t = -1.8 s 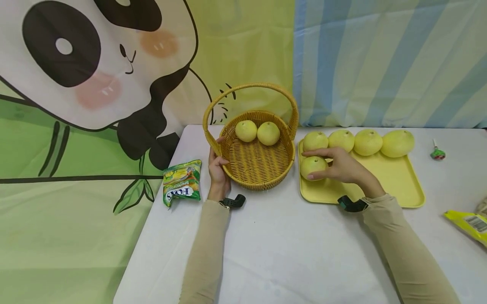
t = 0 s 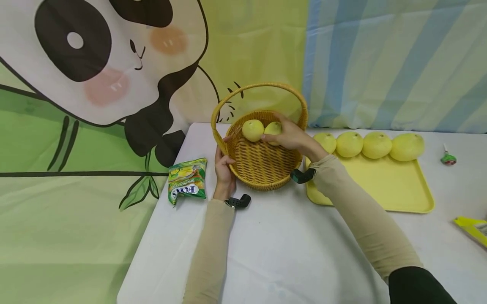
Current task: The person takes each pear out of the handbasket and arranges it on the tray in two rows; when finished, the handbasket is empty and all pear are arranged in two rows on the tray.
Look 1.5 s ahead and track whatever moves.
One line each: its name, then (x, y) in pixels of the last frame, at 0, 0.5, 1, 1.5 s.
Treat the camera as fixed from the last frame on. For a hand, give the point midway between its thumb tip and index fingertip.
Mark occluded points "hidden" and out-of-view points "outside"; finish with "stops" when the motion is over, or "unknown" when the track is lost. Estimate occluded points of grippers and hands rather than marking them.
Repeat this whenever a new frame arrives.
yellow-green pear: (274, 133) (272, 142) (270, 144) (271, 150)
right hand: (266, 123) (262, 135) (261, 141) (262, 146)

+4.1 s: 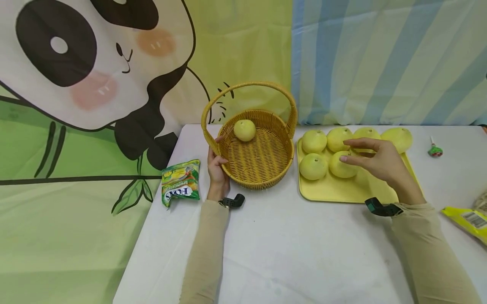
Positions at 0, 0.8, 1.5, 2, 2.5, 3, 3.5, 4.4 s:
yellow-green pear: (244, 130) (244, 130) (242, 131) (242, 144) (246, 150) (285, 157) (351, 155) (377, 168)
right hand: (343, 151) (265, 141) (237, 133) (237, 145) (240, 152) (278, 158) (345, 152) (375, 165)

